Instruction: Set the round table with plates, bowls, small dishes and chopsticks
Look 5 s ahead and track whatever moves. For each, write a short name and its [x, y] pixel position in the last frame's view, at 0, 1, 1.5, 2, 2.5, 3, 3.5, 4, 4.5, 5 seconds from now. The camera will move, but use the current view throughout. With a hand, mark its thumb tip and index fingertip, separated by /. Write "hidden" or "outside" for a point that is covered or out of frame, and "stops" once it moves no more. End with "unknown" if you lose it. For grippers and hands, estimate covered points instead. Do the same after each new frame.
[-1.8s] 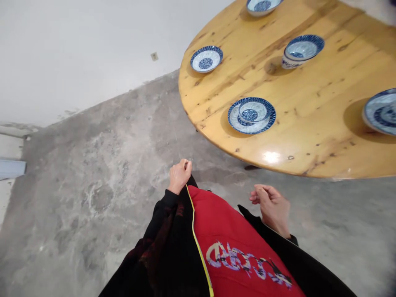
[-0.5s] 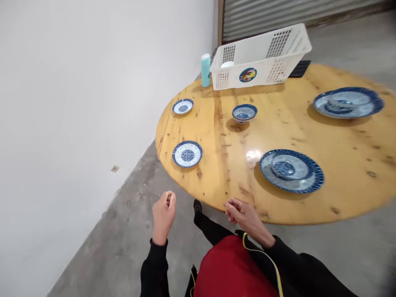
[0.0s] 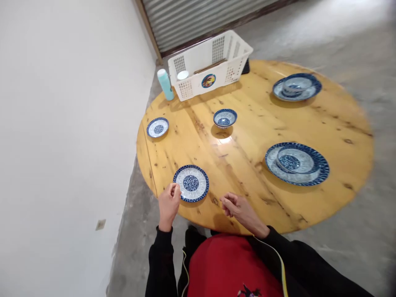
blue-and-white patterned bowl: [225, 118] [228, 116] [232, 115] [208, 169] [196, 184] [195, 182] [195, 180] [191, 183] stops
blue-and-white patterned bowl: hidden hidden [223, 122] [223, 122] [223, 122] [223, 122] [223, 122] [223, 122] [207, 122] [191, 121]
left hand: [178, 185]/[181, 190] [215, 114]/[210, 119] [218, 109]/[216, 113] [194, 161]/[190, 165] [185, 182]/[182, 186] [186, 179]/[183, 184] [185, 179]/[183, 182] [194, 134]/[193, 138] unknown
right hand: [220, 198]/[223, 207] [235, 121]/[233, 123] unknown

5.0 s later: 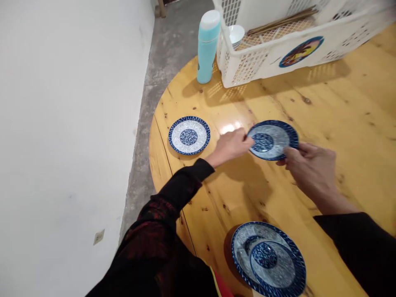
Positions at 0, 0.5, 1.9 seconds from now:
blue-and-white patterned bowl: [272, 140] [193, 132] [189, 135]
right hand: [286, 154]/[280, 156] [208, 138]/[206, 141] [203, 137]/[204, 144]

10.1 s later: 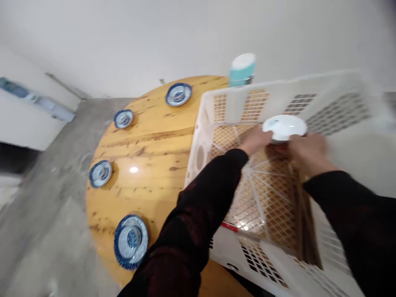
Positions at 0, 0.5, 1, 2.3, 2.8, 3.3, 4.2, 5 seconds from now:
small white dish: [284, 127] [252, 119] [138, 150] [142, 157] [142, 156] [141, 201] [162, 268] [165, 258]
left hand: [269, 131]/[272, 134] [253, 122]/[248, 119] [145, 154]/[146, 153] [143, 160]/[147, 157] [141, 157]/[143, 152] [129, 181]/[131, 182] [106, 222]/[113, 218] [95, 281]/[106, 267]

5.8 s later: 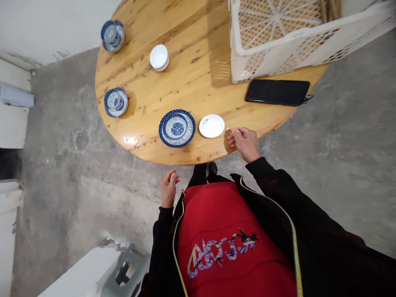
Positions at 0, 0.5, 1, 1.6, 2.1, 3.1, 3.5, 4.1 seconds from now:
small white dish: [159, 56] [159, 56] [159, 56] [159, 56] [160, 59] [149, 59] [132, 106] [133, 118]
left hand: [176, 172]/[176, 171] [170, 173]/[172, 171] [132, 171]/[136, 168] [124, 142]/[129, 140] [135, 105]/[139, 106] [145, 64]/[148, 66] [113, 75]/[117, 78] [100, 99]/[104, 101]
right hand: [232, 130]/[230, 133] [232, 143]/[231, 145] [148, 166]/[149, 166] [139, 117]/[143, 121] [167, 64]/[170, 69] unknown

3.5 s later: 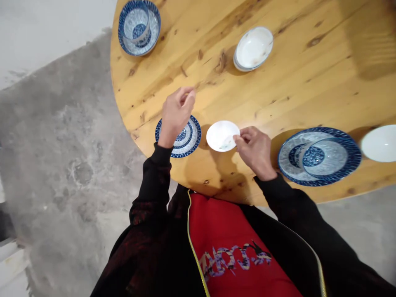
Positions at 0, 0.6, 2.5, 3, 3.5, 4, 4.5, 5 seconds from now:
small white dish: [223, 136] [213, 152] stops
small white dish: [254, 47] [254, 47] [244, 50] [185, 71] [160, 73] [136, 74] [142, 73] [136, 66]
small white dish: [245, 67] [245, 67] [238, 69] [188, 86] hidden hidden hidden hidden
left hand: [193, 92]/[193, 96] [157, 138]/[161, 138] [164, 158]/[170, 154] [146, 148]/[152, 146] [149, 141]/[155, 140] [141, 85]/[143, 85] [145, 80]/[148, 78] [141, 78]/[141, 79]
right hand: [235, 137]/[238, 139] [222, 153]/[226, 154] [246, 64]/[250, 63] [195, 80]/[198, 77] unknown

